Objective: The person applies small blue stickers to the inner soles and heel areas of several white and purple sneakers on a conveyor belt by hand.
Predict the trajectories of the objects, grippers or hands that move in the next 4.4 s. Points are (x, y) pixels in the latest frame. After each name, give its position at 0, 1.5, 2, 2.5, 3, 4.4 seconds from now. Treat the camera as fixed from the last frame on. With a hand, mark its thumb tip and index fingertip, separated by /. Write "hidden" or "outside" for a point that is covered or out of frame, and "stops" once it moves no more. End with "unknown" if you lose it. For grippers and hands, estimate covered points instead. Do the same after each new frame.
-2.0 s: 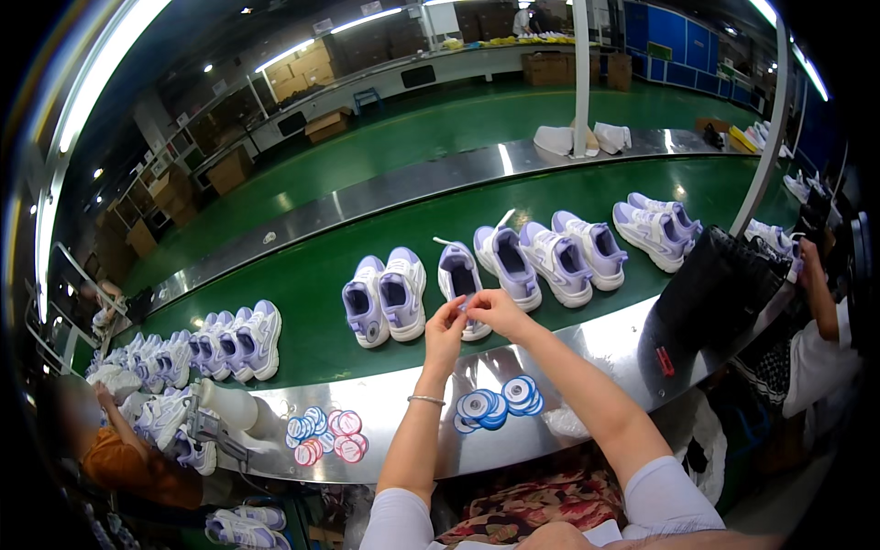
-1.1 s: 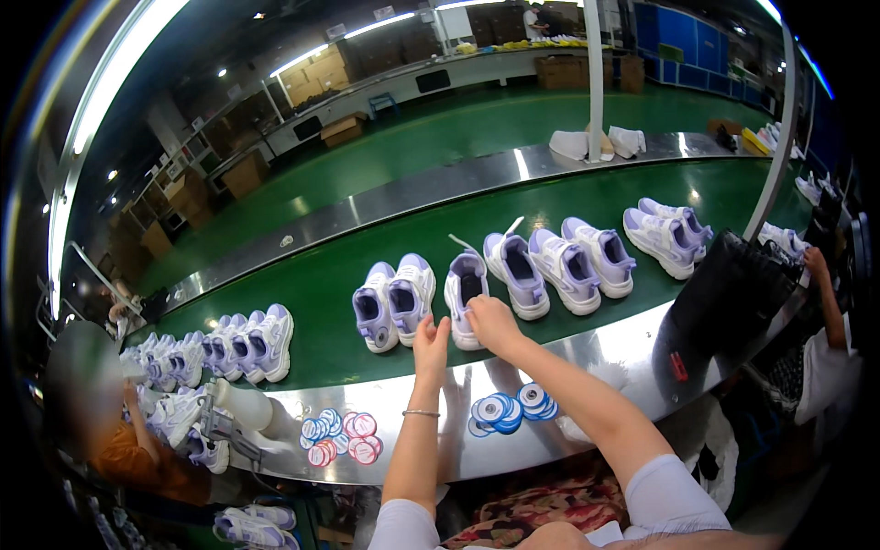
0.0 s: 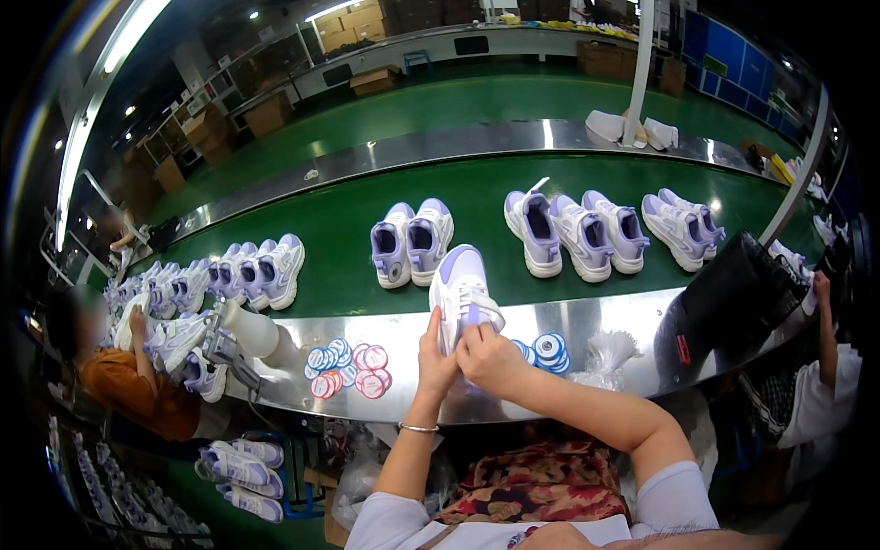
white and purple sneaker: (465, 302) (472, 321) (477, 318) (480, 313) (454, 252) (470, 241)
white and purple sneaker: (533, 232) (533, 232) (533, 232) (533, 232) (533, 232) (473, 363)
round blue tag: hidden (478, 422) (482, 420) (488, 417) hidden (470, 291)
left hand: (464, 342)/(439, 313) (482, 372)/(459, 330) (485, 367)/(470, 344) (485, 370)/(476, 354) (446, 269)/(438, 271) (456, 365)/(435, 322)
right hand: (472, 357)/(470, 347) (510, 351)/(486, 341) (524, 346)/(493, 347) (516, 358)/(480, 355) (560, 283)/(551, 277) (491, 378)/(497, 353)

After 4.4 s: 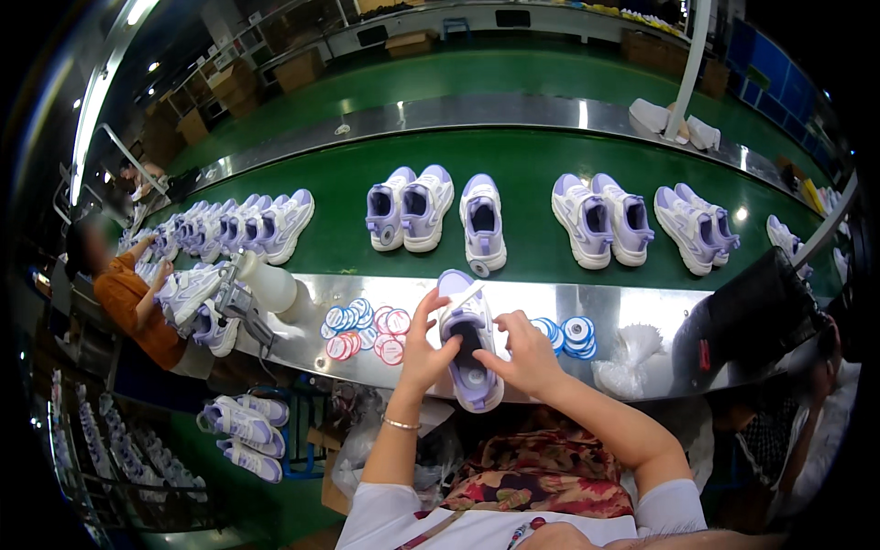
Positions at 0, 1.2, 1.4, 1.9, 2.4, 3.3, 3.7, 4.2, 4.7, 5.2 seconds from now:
white and purple sneaker: (469, 338) (483, 342) (489, 343) (472, 355) (476, 353) (534, 283) (531, 212) (538, 223) stops
left hand: (455, 337)/(438, 293) (474, 354)/(458, 317) (473, 352)/(477, 336) (421, 358)/(419, 348) (426, 355)/(423, 346) (482, 290)/(482, 279) (508, 201)/(513, 194) (605, 293)/(612, 282) (653, 383)/(664, 370) (664, 380)/(667, 361)
right hand: (486, 354)/(495, 331) (518, 348)/(504, 327) (514, 304)/(511, 273) (492, 339)/(486, 334) (489, 382)/(484, 367) (599, 324)/(592, 316) (639, 323)/(636, 316) (662, 321)/(665, 317) (661, 339)/(664, 338) (679, 308)/(678, 310)

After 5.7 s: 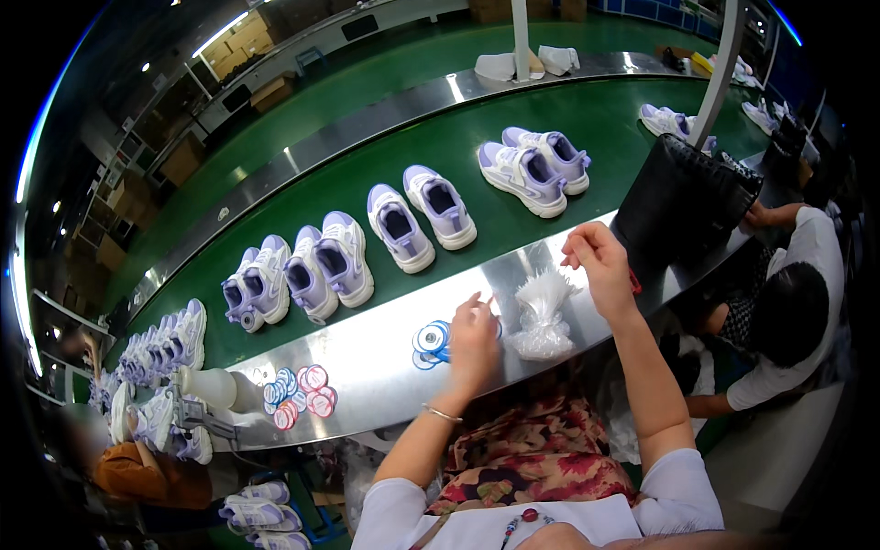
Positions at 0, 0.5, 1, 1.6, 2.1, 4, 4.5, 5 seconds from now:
white and purple sneaker: (400, 228) (400, 228) (400, 228) (400, 228) (400, 228) (370, 234) (416, 222) (400, 224)
white and purple sneaker: (440, 208) (440, 208) (440, 208) (440, 208) (440, 208) (403, 211) (450, 202) (439, 204)
round blue tag: (470, 320) (474, 320) (474, 322) (469, 324) (465, 324) (366, 258) (409, 250) (414, 262)
left hand: (496, 322)/(491, 299) (478, 325)/(464, 311) (476, 321)/(468, 315) (473, 319)/(467, 320) (454, 315)/(457, 311) (381, 261)/(373, 258) (419, 252)/(406, 251) (417, 252)/(420, 253)
right hand: (575, 239)/(569, 240) (520, 299)/(520, 300) (499, 307)/(500, 308) (481, 314)/(487, 315) (470, 321)/(476, 321) (411, 245)/(409, 244) (448, 242)/(448, 238) (450, 243)/(454, 244)

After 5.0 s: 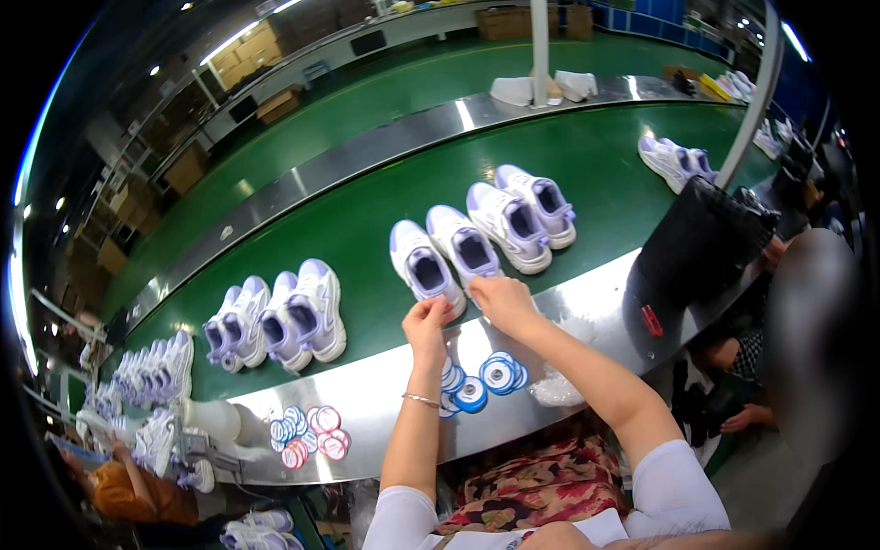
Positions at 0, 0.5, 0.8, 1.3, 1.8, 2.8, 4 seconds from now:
round blue tag: (437, 308) (434, 312) (429, 314) (436, 299) (427, 299) (413, 299) (394, 312)
left hand: (440, 297)/(442, 298) (435, 301)/(439, 302) (423, 302)/(425, 302) (440, 295)/(442, 293) (422, 299)/(423, 300) (408, 303)/(407, 298) (396, 315)/(393, 315)
right hand: (476, 290)/(479, 292) (463, 294)/(465, 295) (448, 297)/(448, 294) (443, 283)/(440, 282) (430, 294)/(432, 292) (419, 302)/(422, 300) (403, 310)/(404, 308)

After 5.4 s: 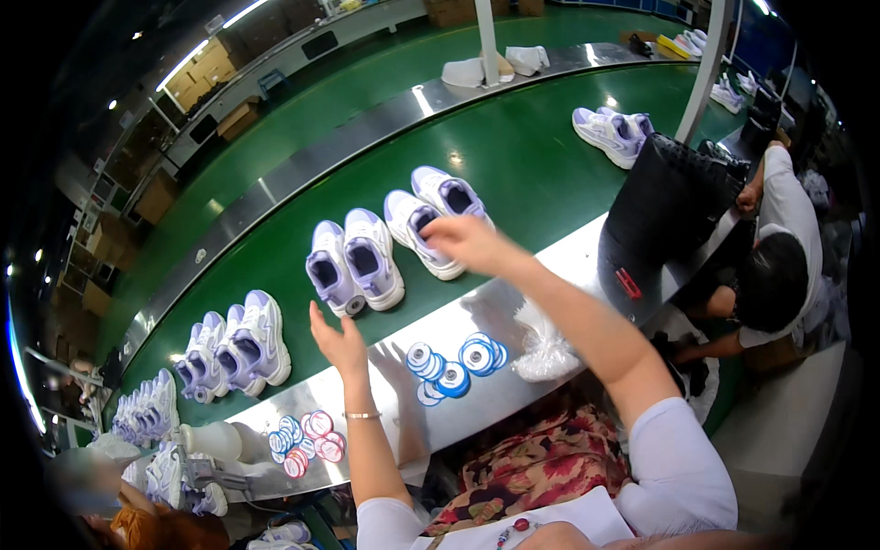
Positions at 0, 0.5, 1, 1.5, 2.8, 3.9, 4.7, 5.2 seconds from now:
round blue tag: (476, 356) (476, 356) (476, 356) (495, 347) (478, 350) (466, 352) (481, 360) (450, 348)
left hand: (343, 318)/(313, 304) (553, 350)/(552, 336) (567, 357)/(557, 328) (495, 350)/(485, 331) (473, 341)/(472, 344) (458, 344)/(457, 349) (467, 352)/(472, 348) (447, 332)/(447, 334)
right hand: (433, 243)/(426, 232) (535, 285)/(540, 285) (549, 264)/(546, 262) (554, 276)/(550, 278) (480, 336)/(484, 337) (467, 350)/(480, 351) (485, 349)/(485, 345) (465, 338)/(465, 336)

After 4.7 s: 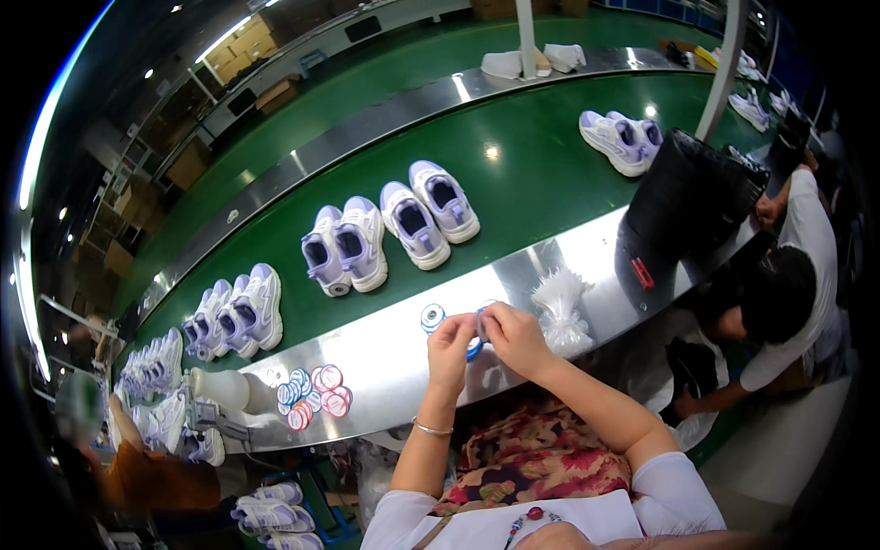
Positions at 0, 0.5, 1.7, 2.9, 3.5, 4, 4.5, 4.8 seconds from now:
round blue tag: (481, 326) (458, 314) (402, 252) (412, 250) (402, 249) (402, 249) (401, 252) (401, 272)
left hand: (471, 321)/(477, 318) (456, 301)/(455, 304) (403, 243)/(406, 245) (403, 248)/(406, 249) (407, 250)/(404, 239) (406, 250)/(401, 238) (404, 255)/(400, 244) (388, 266)/(390, 264)
right hand: (488, 319)/(489, 316) (472, 309)/(473, 308) (441, 230)/(438, 228) (416, 240)/(417, 239) (406, 247)/(410, 244) (406, 250)/(409, 247) (406, 257)/(410, 254) (487, 278)/(485, 275)

